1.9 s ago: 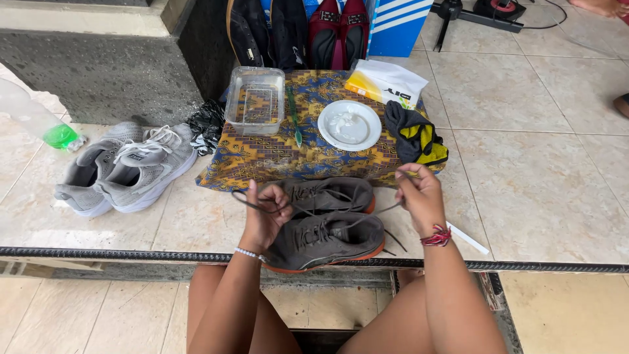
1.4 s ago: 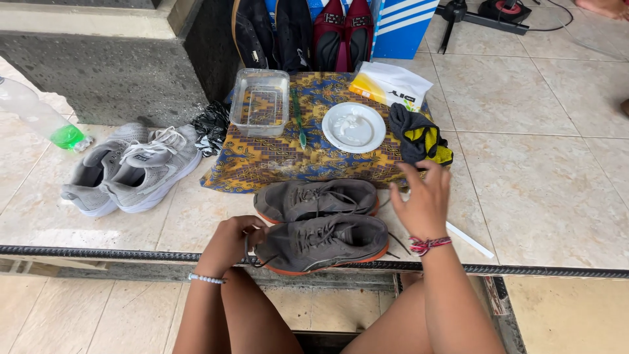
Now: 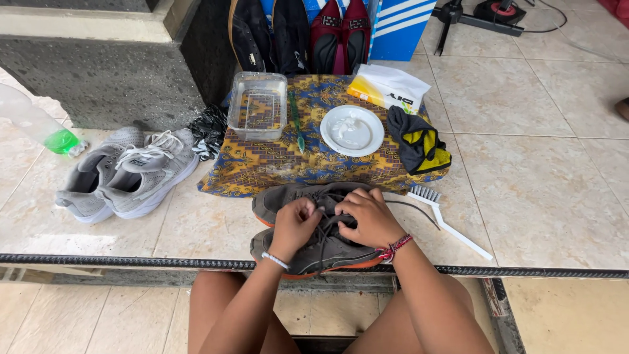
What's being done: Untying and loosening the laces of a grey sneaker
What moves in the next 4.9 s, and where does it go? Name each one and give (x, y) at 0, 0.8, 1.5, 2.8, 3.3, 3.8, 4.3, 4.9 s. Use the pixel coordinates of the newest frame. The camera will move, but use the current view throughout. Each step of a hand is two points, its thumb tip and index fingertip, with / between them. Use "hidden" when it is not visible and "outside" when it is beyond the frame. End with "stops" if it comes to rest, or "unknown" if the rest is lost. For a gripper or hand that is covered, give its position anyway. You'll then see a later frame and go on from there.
left hand: (318, 210)/(311, 220) (292, 199)/(293, 198) (295, 235)/(295, 215) (287, 231)/(274, 224) (313, 233)/(317, 234) (323, 247)/(326, 232) (320, 242)/(315, 246) (290, 192)/(298, 214)
right hand: (341, 223)/(341, 217) (342, 223)/(341, 215) (338, 222)/(338, 214) (336, 218)/(335, 212) (336, 218)/(336, 211) (335, 218)/(336, 212) (335, 218)/(336, 211) (334, 213)/(334, 206)

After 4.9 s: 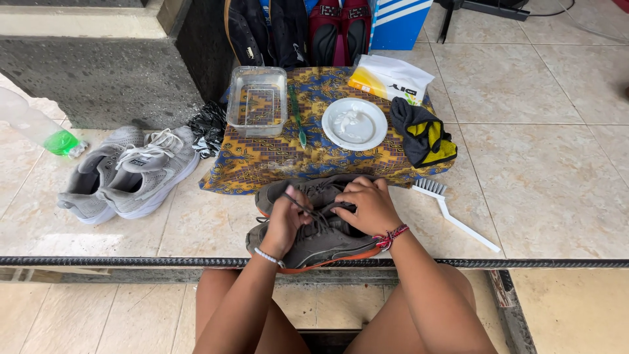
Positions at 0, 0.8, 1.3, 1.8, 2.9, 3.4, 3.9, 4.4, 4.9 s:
left hand: (293, 188)/(301, 210) (296, 167)/(300, 143) (265, 144)/(264, 131) (210, 144)/(226, 154) (321, 228)/(317, 224) (314, 230)/(314, 233) (284, 198)/(285, 177) (257, 201)/(259, 205) (301, 239)/(306, 221)
right hand: (337, 208)/(337, 201) (337, 208)/(338, 202) (337, 209)/(338, 203) (339, 211)/(339, 205) (335, 212)/(338, 205) (337, 213)/(338, 206) (336, 210)/(338, 204) (336, 218)/(338, 206) (319, 224)/(322, 216)

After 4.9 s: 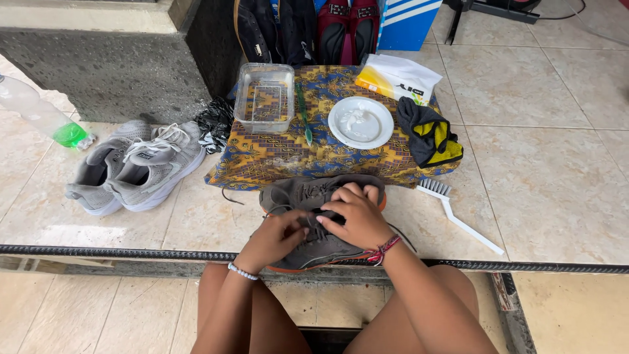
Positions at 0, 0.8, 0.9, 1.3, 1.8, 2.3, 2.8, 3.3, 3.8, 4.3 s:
left hand: (303, 235)/(310, 217) (319, 224)/(319, 214) (317, 225)/(316, 213) (313, 231)/(312, 206) (315, 227)/(319, 217) (303, 208)/(300, 207) (291, 195)/(301, 215) (266, 189)/(269, 185) (260, 185)/(261, 179) (315, 223)/(321, 189)
right hand: (322, 220)/(326, 212) (338, 214)/(337, 194) (349, 213)/(346, 197) (375, 187)/(378, 178) (356, 208)/(346, 195) (335, 219)/(332, 211) (336, 215)/(333, 209) (340, 215)/(337, 207) stops

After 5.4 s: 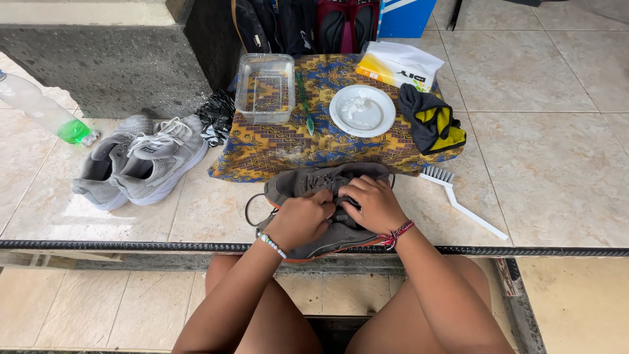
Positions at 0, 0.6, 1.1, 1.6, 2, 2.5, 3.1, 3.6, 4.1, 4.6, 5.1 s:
dark grey sneaker with orange sole: (324, 230) (325, 229) (323, 226) (324, 227) (324, 227) (317, 222) (315, 220) (315, 217) (299, 228) (319, 229) (330, 229)
left hand: (324, 224)/(328, 214) (292, 173)/(302, 188) (257, 163)/(278, 193) (292, 216)/(289, 192) (320, 227)/(325, 229) (300, 194)/(303, 194) (319, 177)/(321, 176) (311, 162)/(315, 159) (287, 155)/(294, 155) (278, 139)/(283, 143) (309, 216)/(303, 220)
right hand: (345, 202)/(342, 195) (345, 198)/(341, 191) (343, 197)/(339, 190) (344, 197)/(342, 191) (345, 199)/(342, 193) (341, 197)/(341, 191) (336, 200)/(333, 194) (338, 195)/(339, 190) (332, 218)/(329, 196) (346, 206)/(346, 200) (361, 205)/(361, 197)

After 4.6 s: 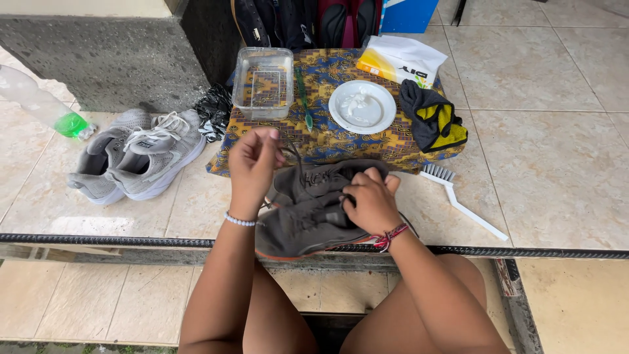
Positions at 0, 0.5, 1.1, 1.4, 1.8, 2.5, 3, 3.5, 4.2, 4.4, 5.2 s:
dark grey sneaker with orange sole: (316, 225) (328, 225) (329, 227) (329, 224) (327, 223) (327, 227) (327, 226) (324, 224) (325, 225) (325, 223) (320, 221)
left hand: (275, 133)/(280, 137) (307, 212)/(300, 216) (316, 226)/(321, 210) (330, 223)/(322, 221) (324, 221)/(318, 218) (329, 219)/(321, 214) (321, 216)/(319, 203) (304, 189)/(301, 175) (306, 198)/(303, 212) (318, 203)/(306, 221) (346, 238)/(352, 234)
right hand: (345, 202)/(346, 195) (360, 201)/(361, 192) (345, 208)/(341, 202) (349, 209)/(342, 191) (350, 206)/(351, 195) (352, 204)/(352, 193) (349, 201)/(354, 192) (347, 202)/(352, 193) (350, 202)/(355, 195) (352, 202)/(356, 195) (349, 193)/(357, 192)

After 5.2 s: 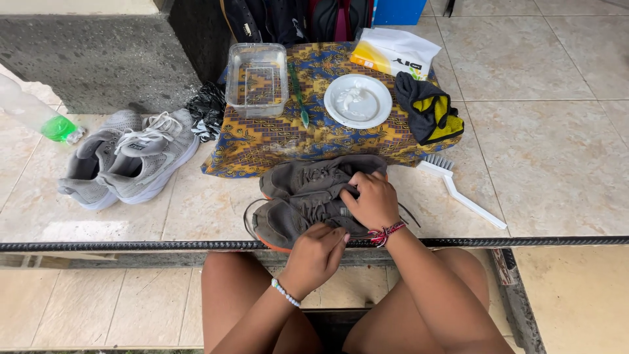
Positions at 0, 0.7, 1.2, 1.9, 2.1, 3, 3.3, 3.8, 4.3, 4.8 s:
left hand: (344, 236)/(349, 231) (305, 194)/(307, 190) (310, 169)/(309, 161) (318, 215)/(308, 220) (300, 212)/(293, 212) (323, 291)/(316, 298) (324, 196)/(309, 212) (313, 199)/(314, 200) (337, 245)/(342, 249) (258, 202)/(241, 189)

